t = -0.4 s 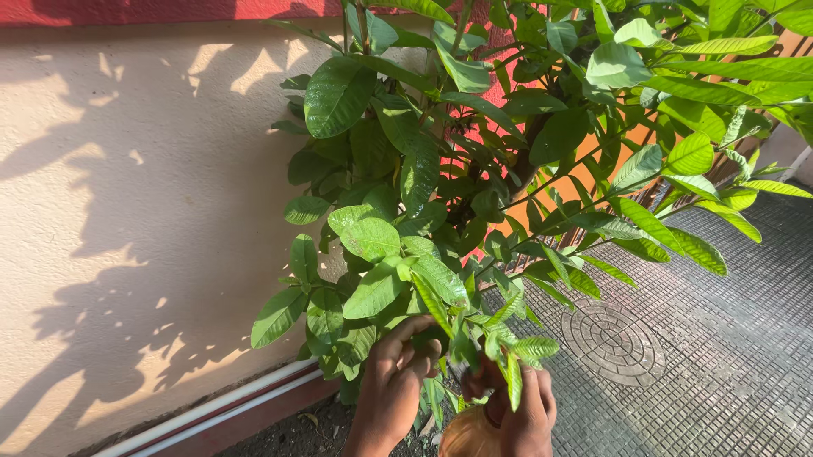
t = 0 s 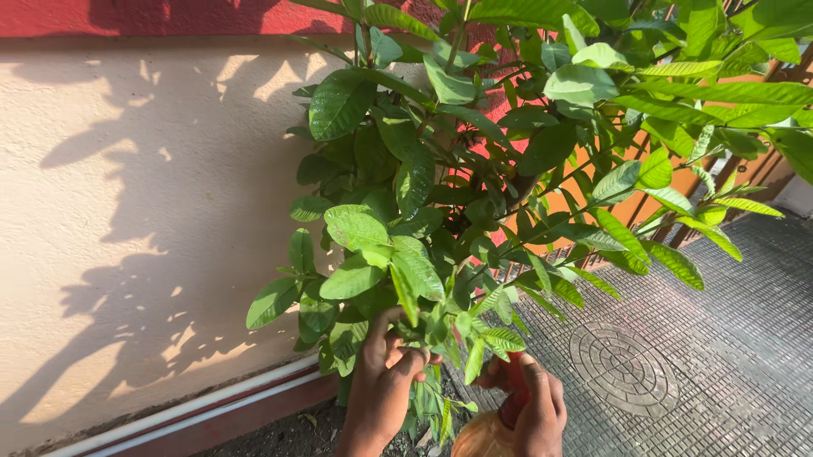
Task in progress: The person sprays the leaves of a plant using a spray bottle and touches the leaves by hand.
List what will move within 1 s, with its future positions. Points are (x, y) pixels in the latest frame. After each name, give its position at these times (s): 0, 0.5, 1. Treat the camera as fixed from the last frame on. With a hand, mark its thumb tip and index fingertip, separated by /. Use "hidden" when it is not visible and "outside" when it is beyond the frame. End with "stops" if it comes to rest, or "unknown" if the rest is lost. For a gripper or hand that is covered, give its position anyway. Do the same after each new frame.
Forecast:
amber spray bottle with red nozzle: (498, 421) (510, 417) (511, 385)
left hand: (418, 350)/(414, 311) (395, 393)/(359, 357) (411, 359)/(384, 296)
right hand: (528, 361)/(497, 360) (530, 373)/(501, 364) (550, 349)/(512, 345)

